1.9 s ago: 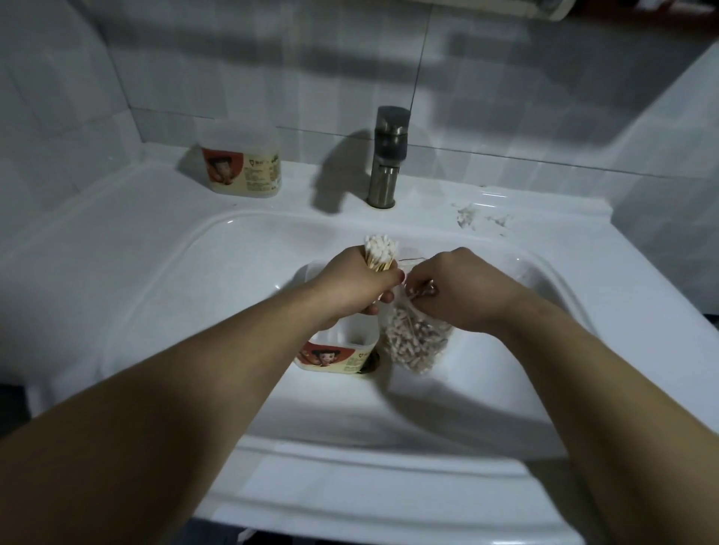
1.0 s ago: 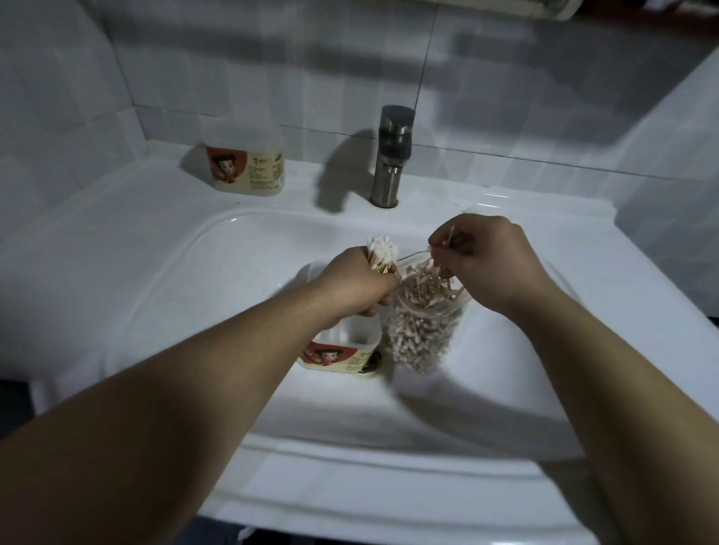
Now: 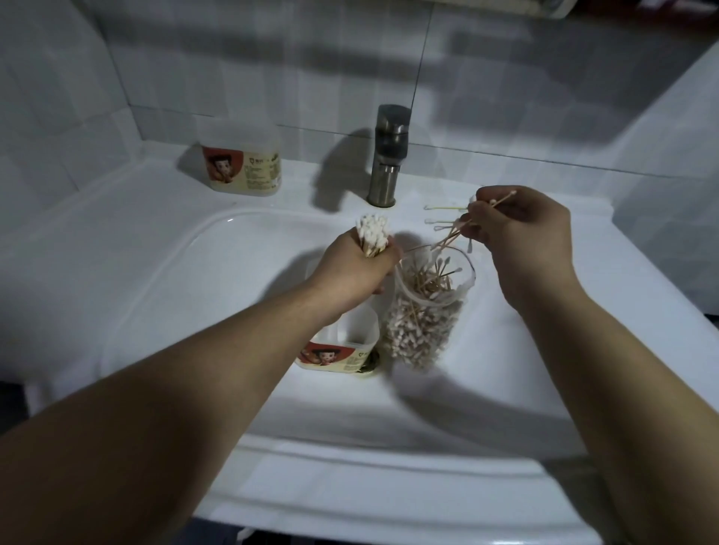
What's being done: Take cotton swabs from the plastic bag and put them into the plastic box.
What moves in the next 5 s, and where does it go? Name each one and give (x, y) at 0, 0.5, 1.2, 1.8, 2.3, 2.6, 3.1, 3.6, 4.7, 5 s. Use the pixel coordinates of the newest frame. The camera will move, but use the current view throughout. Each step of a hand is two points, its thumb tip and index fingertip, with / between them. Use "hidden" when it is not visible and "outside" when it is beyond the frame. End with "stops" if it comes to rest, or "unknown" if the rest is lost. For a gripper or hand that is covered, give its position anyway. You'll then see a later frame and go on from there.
bundle of cotton swabs: (373, 236) (376, 227) (384, 238) (371, 235) (385, 245) (386, 244) (390, 248) (390, 245) (367, 240) (374, 245)
left hand: (395, 243)/(394, 248) (417, 238)/(411, 236) (414, 261)/(427, 251) (394, 242)/(396, 249) (417, 256)/(424, 261) (406, 260)/(414, 263) (411, 258)/(420, 259) (419, 264)/(427, 249) (396, 244)/(392, 251) (401, 254)/(399, 262)
right hand: (475, 208)/(476, 200) (458, 212)/(461, 201) (435, 228)/(437, 213) (469, 210)/(477, 200) (428, 235)/(428, 228) (458, 210)/(448, 214) (424, 225)/(409, 239) (381, 306)/(391, 195) (424, 272)/(421, 268) (409, 302)/(397, 287)

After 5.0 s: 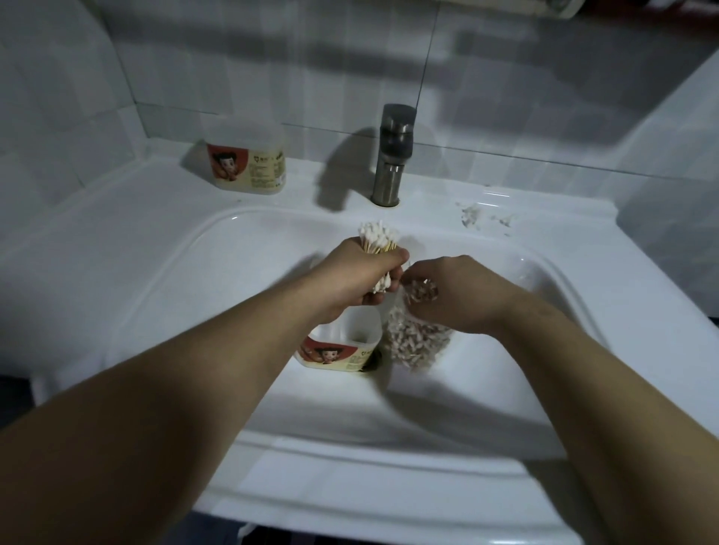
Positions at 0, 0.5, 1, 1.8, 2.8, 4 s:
bundle of cotton swabs: (379, 244) (384, 248) (385, 236) (391, 253) (386, 234) (366, 224)
left hand: (406, 254)/(403, 261) (406, 263)/(406, 266) (411, 246)/(412, 253) (412, 268)/(408, 265) (420, 248)/(417, 246) (391, 224)/(397, 232)
right hand: (413, 302)/(401, 287) (415, 293)/(413, 288) (416, 284)/(419, 291) (439, 259)/(427, 258) (438, 236)/(432, 232) (455, 228)/(448, 221)

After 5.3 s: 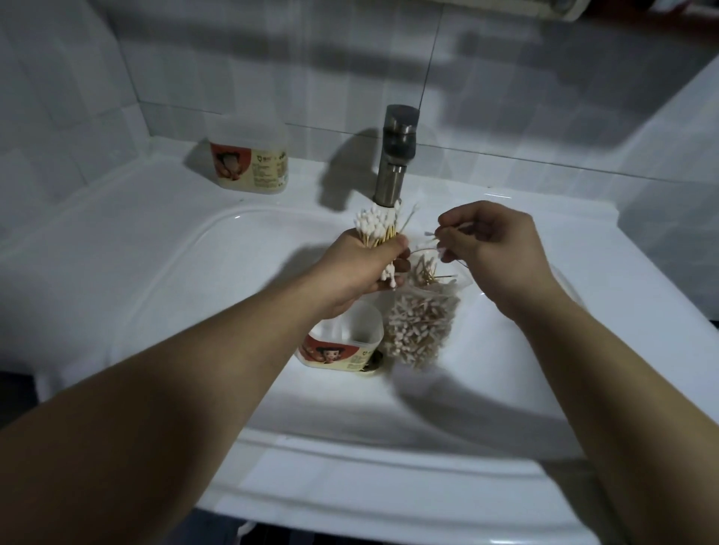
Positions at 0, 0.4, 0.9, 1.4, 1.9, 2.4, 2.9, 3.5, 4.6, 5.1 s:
bundle of cotton swabs: (379, 230) (394, 246) (393, 244) (394, 250) (391, 249) (382, 244) (379, 243) (386, 251) (382, 238) (395, 249)
clear plastic bag of cotton swabs: (421, 315) (421, 315) (421, 315) (421, 315) (421, 315) (421, 315) (417, 330) (418, 335) (422, 325) (422, 325)
left hand: (403, 239)/(406, 247) (419, 265)/(422, 251) (414, 271)/(420, 262) (420, 266)/(424, 268) (418, 261)/(422, 263) (413, 256)/(408, 262) (407, 254)/(407, 258) (408, 269)/(409, 267) (411, 247)/(413, 248) (426, 269)/(430, 256)
right hand: (443, 234)/(443, 225) (427, 250)/(426, 237) (428, 244)/(416, 243) (423, 250)/(409, 219) (390, 284)/(404, 209) (419, 293)/(402, 269) (422, 274)/(416, 279) (412, 288)/(410, 287) (452, 220)/(446, 221) (445, 219)/(438, 218)

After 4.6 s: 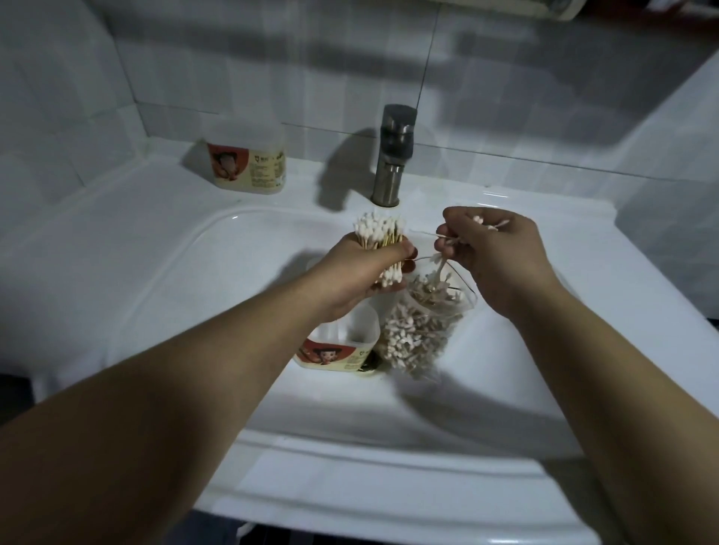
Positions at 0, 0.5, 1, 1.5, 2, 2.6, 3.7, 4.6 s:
bundle of cotton swabs: (380, 238) (393, 249) (386, 246) (388, 248) (395, 253) (397, 252) (390, 245) (389, 252)
left hand: (409, 247)/(412, 247) (424, 268)/(428, 256) (410, 259)/(411, 259) (413, 270)/(414, 258) (418, 269)/(416, 266) (418, 272)/(419, 269) (416, 265)/(421, 254) (411, 274)/(416, 268)
right hand: (450, 219)/(444, 221) (443, 218)/(436, 218) (456, 214)/(453, 216) (431, 226)/(421, 235) (426, 232)/(419, 238) (430, 236)/(425, 231) (436, 206)/(406, 239) (423, 242)/(403, 238)

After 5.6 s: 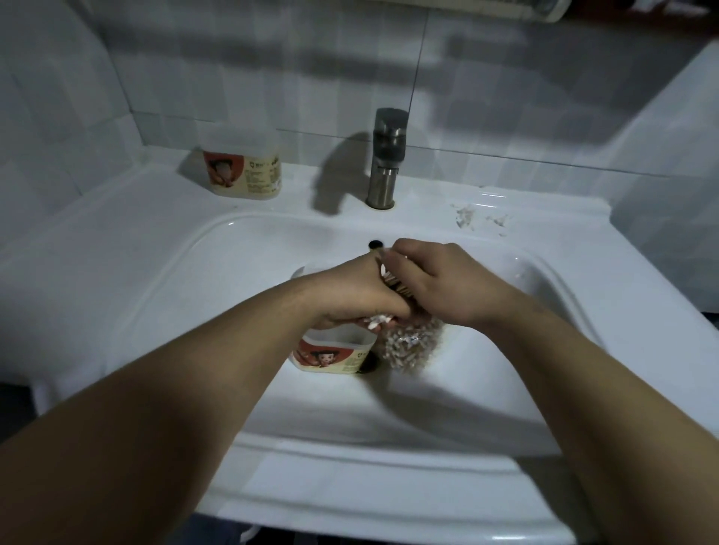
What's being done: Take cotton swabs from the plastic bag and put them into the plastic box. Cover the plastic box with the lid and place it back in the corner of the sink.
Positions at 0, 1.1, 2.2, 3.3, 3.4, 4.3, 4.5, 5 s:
bundle of cotton swabs: (392, 282) (387, 257) (347, 295) (353, 325) (353, 329) (355, 331) (361, 335) (361, 335)
clear plastic box with red and yellow label: (334, 347) (334, 347) (320, 333) (323, 332) (323, 332) (325, 337) (342, 352) (342, 352)
left hand: (405, 318)/(422, 302) (365, 219)/(405, 226) (315, 305)/(311, 295) (306, 324)/(311, 278) (308, 325)/(312, 278) (317, 305)/(309, 283) (307, 284)/(297, 255) (378, 272)/(385, 259)
right hand: (383, 252)/(391, 279) (409, 218)/(396, 243) (345, 262)/(361, 275) (369, 285)/(378, 285) (371, 290)/(378, 282) (366, 304)/(362, 314) (387, 265)/(382, 283) (424, 290)/(424, 294)

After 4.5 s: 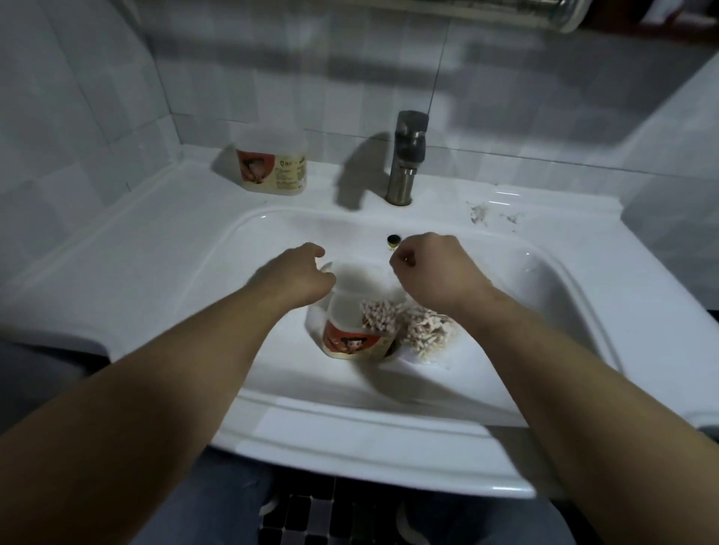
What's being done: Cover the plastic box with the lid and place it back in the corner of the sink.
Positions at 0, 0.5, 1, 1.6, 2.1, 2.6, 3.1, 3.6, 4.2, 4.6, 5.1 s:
clear plastic bag of cotton swabs: (429, 328) (429, 328) (434, 331) (436, 326) (438, 319) stops
small bunch of cotton swabs: hidden hidden hidden hidden (458, 260) (466, 241) (455, 247) (449, 254) (442, 265) (444, 256) (417, 217)
left hand: (332, 273)/(322, 247) (399, 263)/(405, 251) (418, 289)/(429, 277) (411, 282)/(430, 274) (420, 273)/(431, 260) (442, 255)/(444, 230) (447, 261)/(447, 234) (427, 261)/(435, 272) (456, 245)/(458, 270) (439, 261)/(448, 275) (415, 218)/(432, 233)
right hand: (408, 257)/(403, 273) (440, 280)/(440, 284) (429, 297)/(430, 294) (447, 283)/(443, 281) (463, 248)/(448, 247) (475, 228)/(470, 220) (461, 235)/(455, 232) (462, 237)/(461, 236) (458, 241)/(453, 240) (464, 237)/(463, 234) (459, 236)/(457, 225)

